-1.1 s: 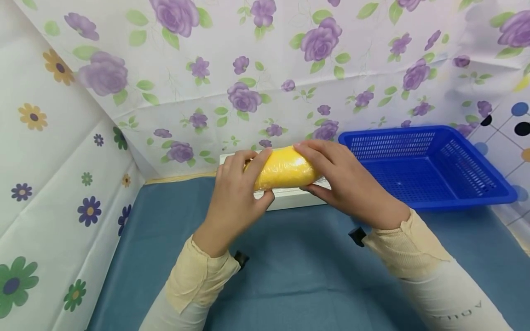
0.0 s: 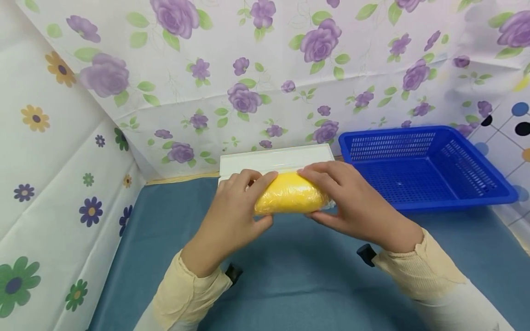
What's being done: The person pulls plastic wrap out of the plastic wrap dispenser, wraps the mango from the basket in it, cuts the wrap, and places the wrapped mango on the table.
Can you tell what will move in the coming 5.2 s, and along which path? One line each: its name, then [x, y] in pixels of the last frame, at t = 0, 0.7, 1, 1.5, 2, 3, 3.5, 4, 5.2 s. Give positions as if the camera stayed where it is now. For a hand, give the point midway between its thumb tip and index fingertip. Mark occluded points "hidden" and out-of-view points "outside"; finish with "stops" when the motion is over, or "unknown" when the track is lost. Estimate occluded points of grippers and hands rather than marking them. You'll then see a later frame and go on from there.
yellow mango in plastic wrap: [290, 193] [292, 229] [293, 237] [294, 236] [293, 231] [287, 220] [288, 215] [285, 212] [279, 215]
left hand: [271, 194] [273, 229] [274, 238] [282, 237] [282, 230] [278, 219] [276, 214] [273, 212] [241, 195]
right hand: [300, 195] [300, 228] [299, 236] [297, 232] [294, 228] [288, 216] [288, 212] [286, 208] [276, 207]

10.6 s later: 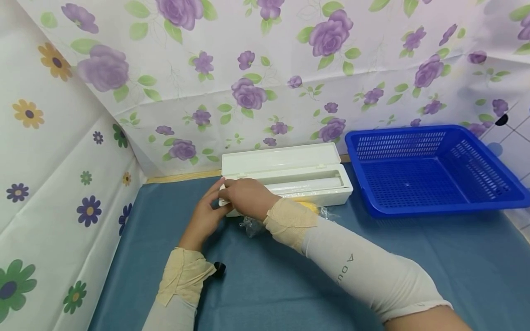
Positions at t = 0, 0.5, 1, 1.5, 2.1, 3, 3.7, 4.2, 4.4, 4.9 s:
right hand: [224, 200] [226, 200] [226, 200] [226, 200] [227, 198] [231, 198] [233, 198] [237, 198] stops

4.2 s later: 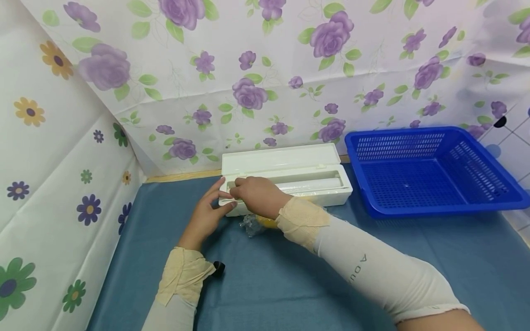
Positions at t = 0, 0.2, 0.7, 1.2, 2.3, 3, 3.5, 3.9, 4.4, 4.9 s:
right hand: [237, 198] [238, 197] [240, 197] [241, 197] [244, 196] [246, 197] [248, 196] [248, 197] stops

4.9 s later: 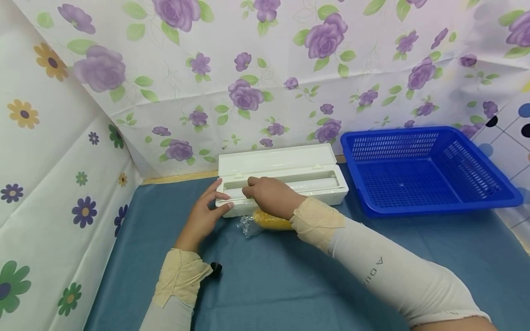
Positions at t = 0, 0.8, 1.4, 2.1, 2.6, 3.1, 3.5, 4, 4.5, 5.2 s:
right hand: [249, 198] [251, 197] [255, 196] [257, 196] [259, 196] [259, 195] [260, 195] [261, 195] [263, 194] [266, 194]

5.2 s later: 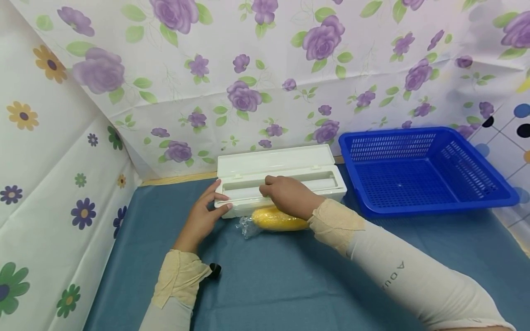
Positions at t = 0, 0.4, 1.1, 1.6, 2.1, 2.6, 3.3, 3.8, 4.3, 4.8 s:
right hand: [265, 195] [266, 195] [268, 194] [270, 194] [272, 194] [274, 194] stops

